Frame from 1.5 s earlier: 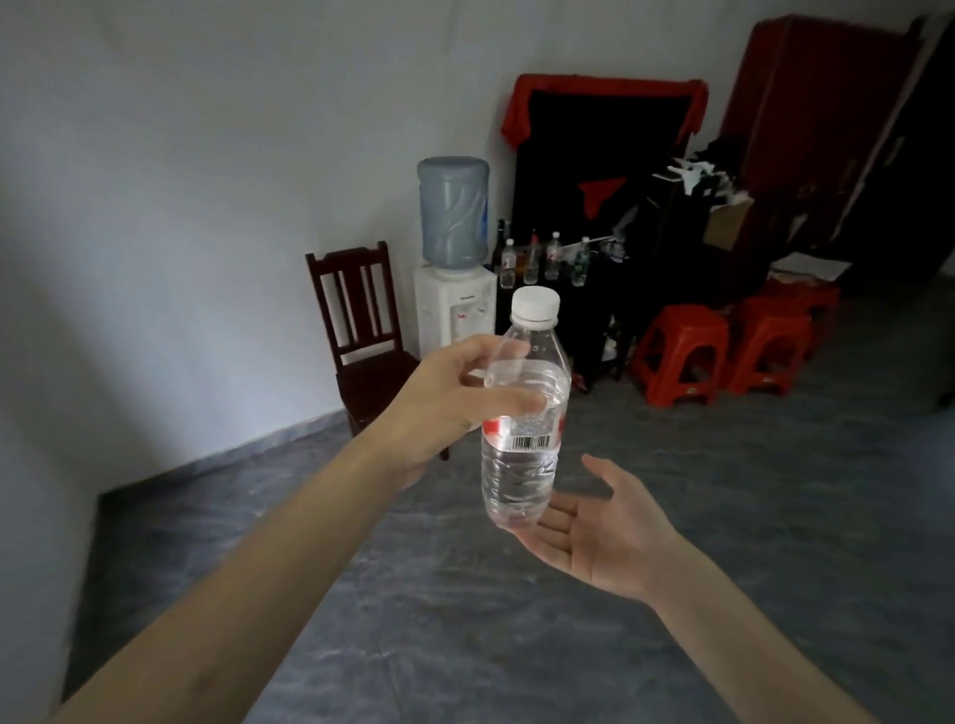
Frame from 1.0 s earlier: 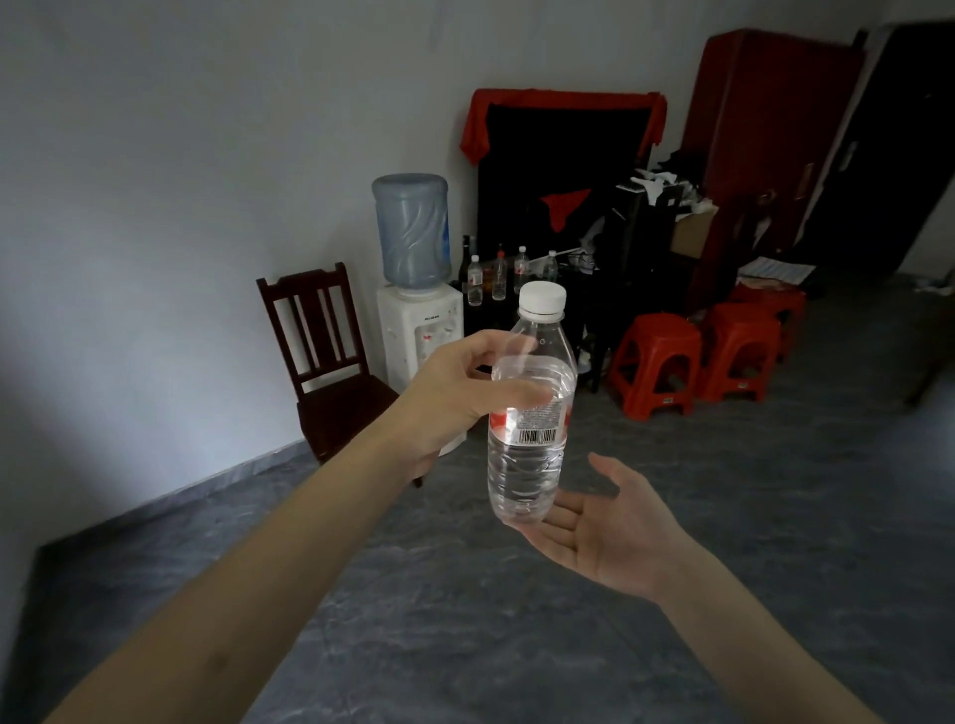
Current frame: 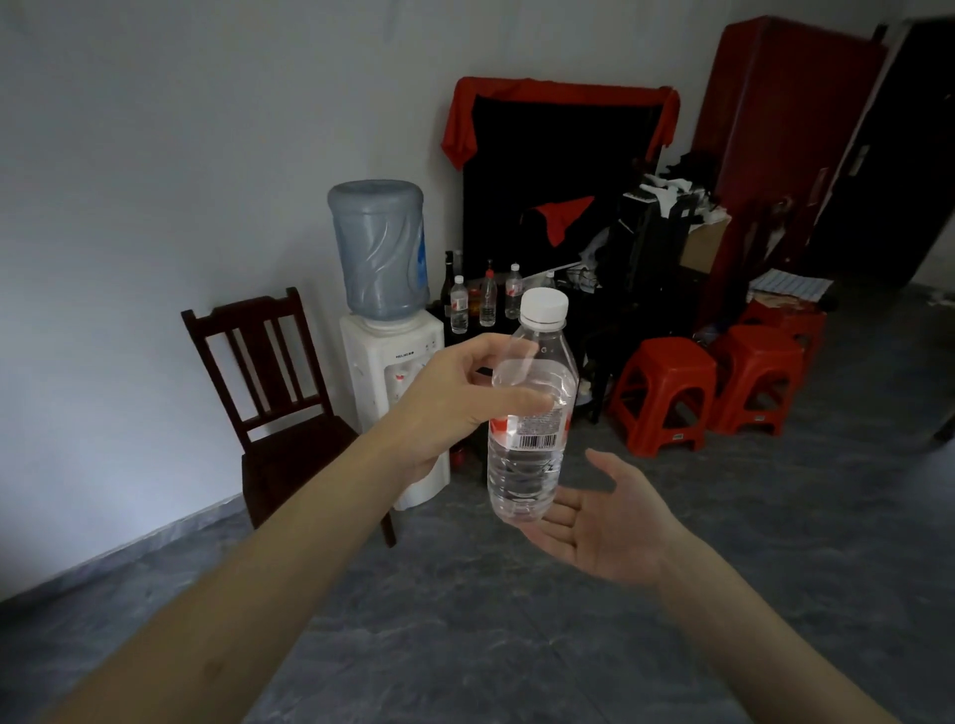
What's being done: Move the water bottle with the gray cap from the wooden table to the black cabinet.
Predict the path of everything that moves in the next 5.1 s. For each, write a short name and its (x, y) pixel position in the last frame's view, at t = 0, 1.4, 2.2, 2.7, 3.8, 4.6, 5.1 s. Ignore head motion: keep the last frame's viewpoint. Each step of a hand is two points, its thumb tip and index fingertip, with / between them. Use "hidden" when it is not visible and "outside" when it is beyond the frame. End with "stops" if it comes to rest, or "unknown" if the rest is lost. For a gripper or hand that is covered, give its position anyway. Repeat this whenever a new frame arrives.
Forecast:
clear water bottle with grayish cap and red-white label: (530, 409) (610, 243) (573, 208) (541, 224) (508, 302) (508, 314) (509, 315)
left hand: (549, 406)/(537, 353) (624, 224)/(616, 214) (582, 194)/(576, 184) (549, 212)/(541, 203) (517, 292)/(504, 283) (516, 305)/(503, 297) (516, 292)/(500, 283)
right hand: (578, 452)/(517, 498) (632, 279)/(599, 302) (586, 238)/(566, 253) (556, 249)/(543, 261) (515, 317)/(510, 324) (514, 322)/(509, 330) (519, 289)/(518, 300)

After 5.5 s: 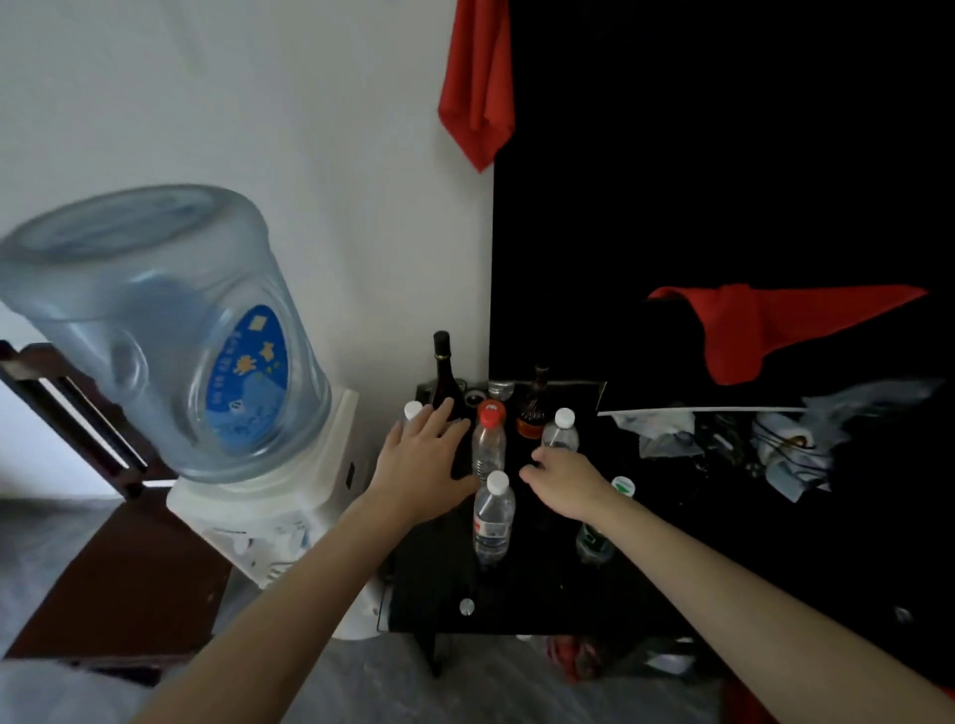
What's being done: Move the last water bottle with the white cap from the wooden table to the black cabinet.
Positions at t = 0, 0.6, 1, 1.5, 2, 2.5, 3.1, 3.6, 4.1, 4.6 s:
left hand: (480, 473)/(471, 413) (340, 555)/(324, 484) (119, 664)/(77, 591) outside unknown
right hand: (523, 470)/(528, 482) (414, 546)/(436, 477) (194, 625)/(230, 527) outside unknown

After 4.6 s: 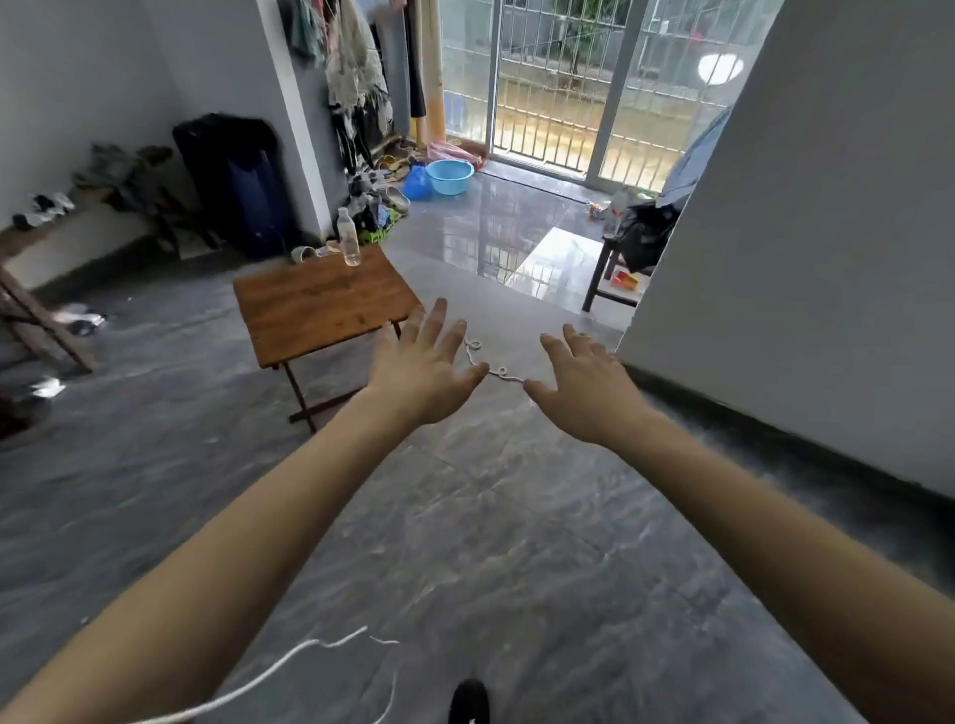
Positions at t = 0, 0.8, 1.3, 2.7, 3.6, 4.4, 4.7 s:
left hand: (485, 358)/(460, 313) (574, 237)/(552, 215) (562, 190)/(541, 176) (498, 104)/(474, 99) (395, 88)/(370, 87) (362, 145)/(340, 153) (364, 184)/(338, 189)
right hand: (525, 379)/(545, 332) (609, 245)/(618, 221) (597, 195)/(601, 178) (515, 99)/(505, 87) (413, 83)/(398, 79) (353, 134)/(333, 137) (357, 174)/(339, 179)

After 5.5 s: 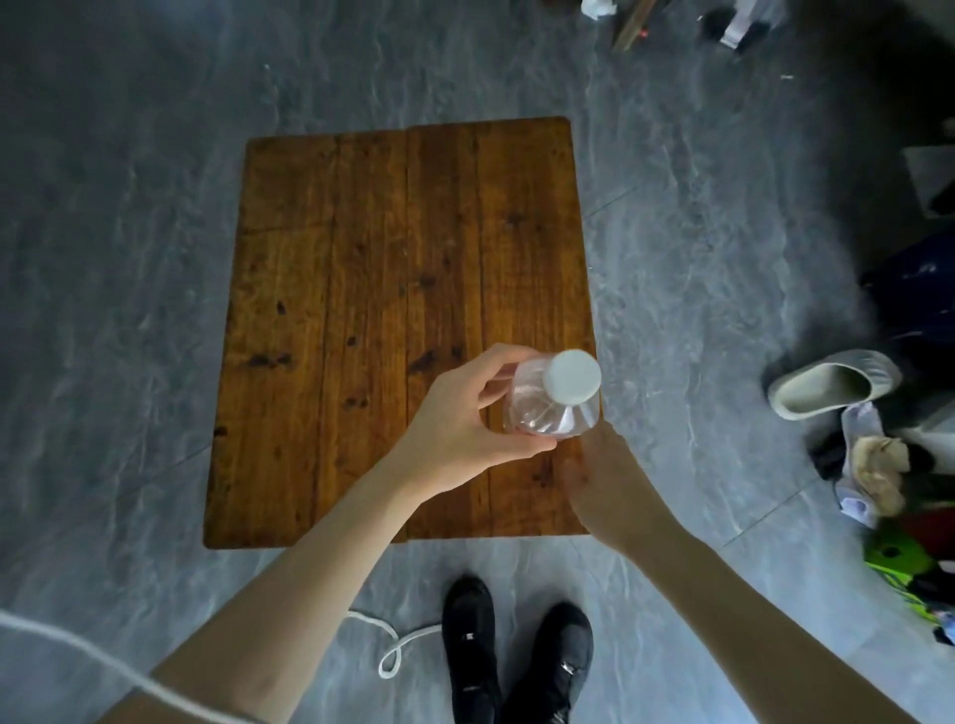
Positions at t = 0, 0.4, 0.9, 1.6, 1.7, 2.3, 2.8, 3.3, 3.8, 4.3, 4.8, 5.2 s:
clear Wahaha water bottle with white cap: (551, 396) (620, 286) hidden hidden hidden hidden hidden hidden hidden hidden hidden hidden
left hand: (547, 442)/(542, 363) (615, 383)/(605, 190) unknown
right hand: (570, 456)/(555, 424) (641, 400)/(583, 400) unknown

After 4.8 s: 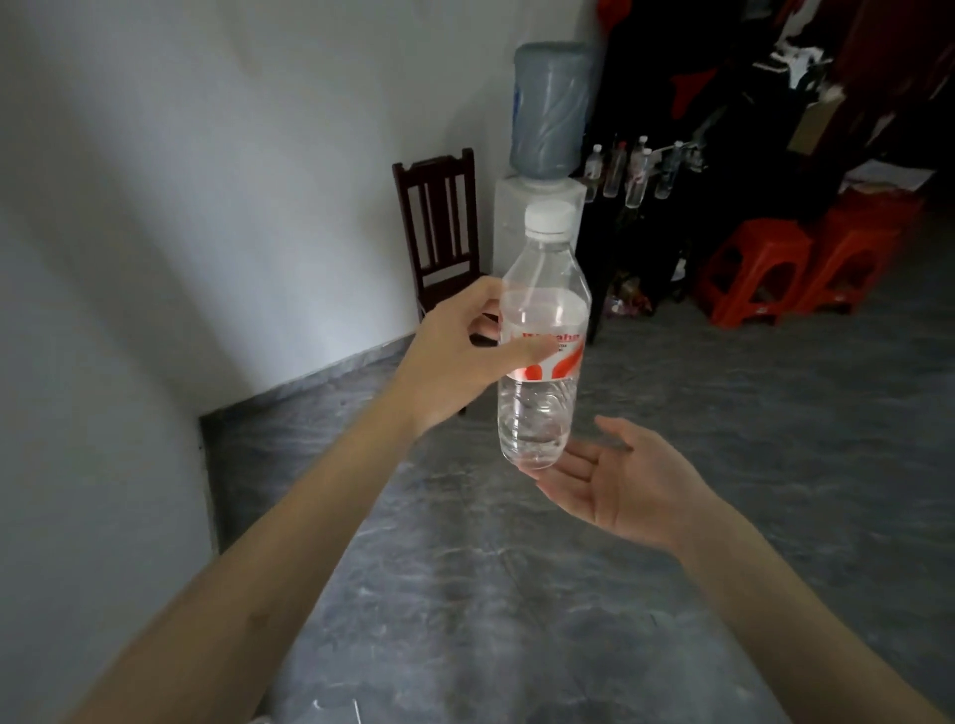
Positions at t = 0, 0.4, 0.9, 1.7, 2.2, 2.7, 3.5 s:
clear Wahaha water bottle with white cap: (542, 340) (635, 247) (678, 165) (662, 113) (693, 102) (687, 103) (628, 143)
left hand: (550, 341)/(535, 300) (644, 244)/(628, 221) (688, 156)/(674, 146) (668, 106)/(658, 103) (699, 94)/(687, 95) (692, 101)/(682, 97) (633, 144)/(623, 140)
right hand: (585, 421)/(533, 445) (650, 324)/(606, 342) (688, 230)/(654, 249) (667, 163)/(645, 178) (703, 145)/(682, 157) (692, 146)/(678, 157) (635, 174)/(627, 184)

